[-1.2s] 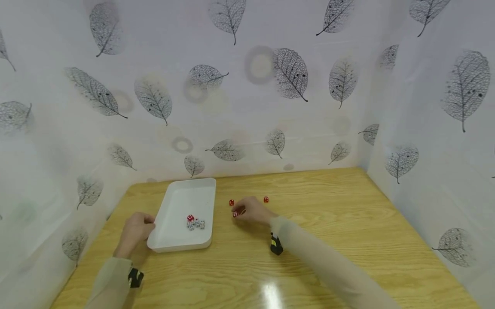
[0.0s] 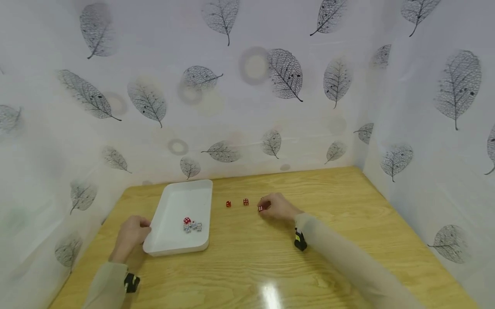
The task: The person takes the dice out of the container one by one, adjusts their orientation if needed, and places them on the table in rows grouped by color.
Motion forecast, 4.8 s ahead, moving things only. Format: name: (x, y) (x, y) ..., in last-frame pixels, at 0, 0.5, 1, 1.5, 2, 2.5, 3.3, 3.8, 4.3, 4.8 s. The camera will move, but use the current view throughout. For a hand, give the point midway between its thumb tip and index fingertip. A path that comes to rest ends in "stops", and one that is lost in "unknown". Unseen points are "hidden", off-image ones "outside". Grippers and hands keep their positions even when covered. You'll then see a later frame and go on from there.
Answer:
red die: (261, 209) (269, 202) (275, 198) (280, 196) (281, 197) (280, 198) hidden hidden (280, 199) (280, 199)
right hand: (258, 212) (267, 206) (273, 201) (278, 199) (278, 199) (277, 198) (269, 200) (257, 209) (245, 213) (229, 214)

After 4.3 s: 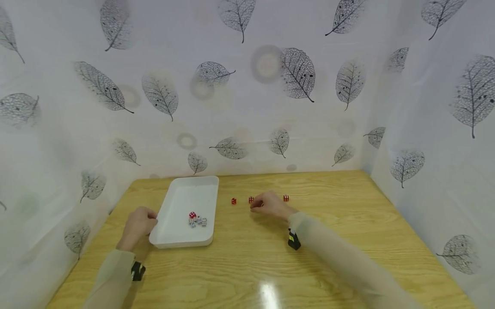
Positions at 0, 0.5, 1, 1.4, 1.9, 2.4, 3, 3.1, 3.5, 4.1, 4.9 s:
red die: (193, 215) (193, 215) (193, 215) (193, 215) (193, 215) (192, 216) (194, 219) (194, 219) (194, 215) (200, 206) (223, 209)
right hand: (250, 210) (235, 210) (215, 213) (199, 213) (192, 215) (190, 219) (193, 223) (193, 224) (193, 220) (195, 209) (221, 212)

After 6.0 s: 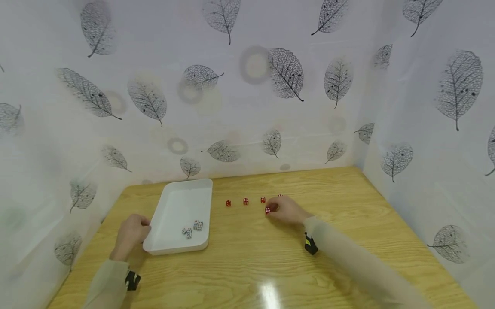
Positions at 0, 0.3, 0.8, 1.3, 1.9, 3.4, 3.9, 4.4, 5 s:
red die: (268, 210) (277, 208) (290, 197) (296, 196) stops
right hand: (266, 214) (276, 211) (289, 200) (295, 197) (297, 198) (257, 218) (225, 220) (199, 218) (196, 230)

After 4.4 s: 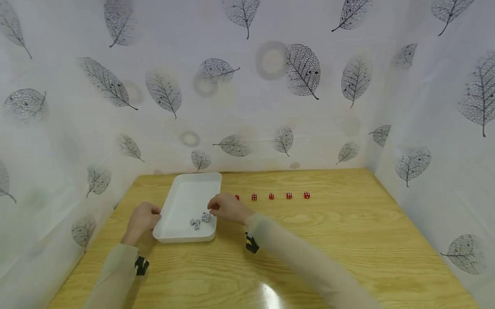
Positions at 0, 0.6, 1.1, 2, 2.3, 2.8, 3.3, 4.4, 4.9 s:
right hand: (209, 212) (205, 223) (205, 222) (231, 205) (232, 211) (227, 213) (225, 212) (221, 212) (206, 212)

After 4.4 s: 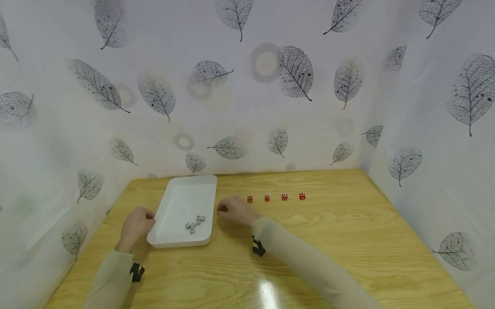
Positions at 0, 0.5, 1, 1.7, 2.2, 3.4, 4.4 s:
small white die: hidden hidden hidden hidden hidden (216, 209) (233, 211)
right hand: (216, 215) (201, 215) (197, 219) (198, 223) (197, 227) (213, 211) (232, 212)

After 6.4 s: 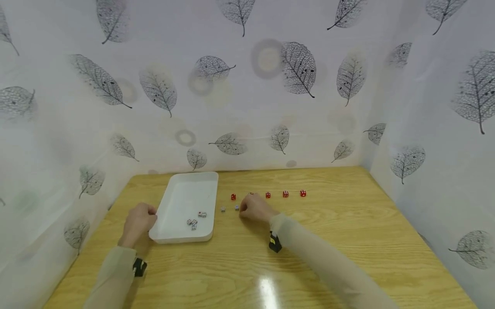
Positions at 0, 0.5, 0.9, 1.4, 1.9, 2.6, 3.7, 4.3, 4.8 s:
small white die: (204, 215) (204, 215) (204, 214) (204, 214) (204, 213) (203, 213) (207, 211) (216, 213) (232, 212)
right hand: (239, 215) (218, 218) (201, 216) (201, 214) (202, 214) (203, 217) (204, 213) (213, 216) (229, 216)

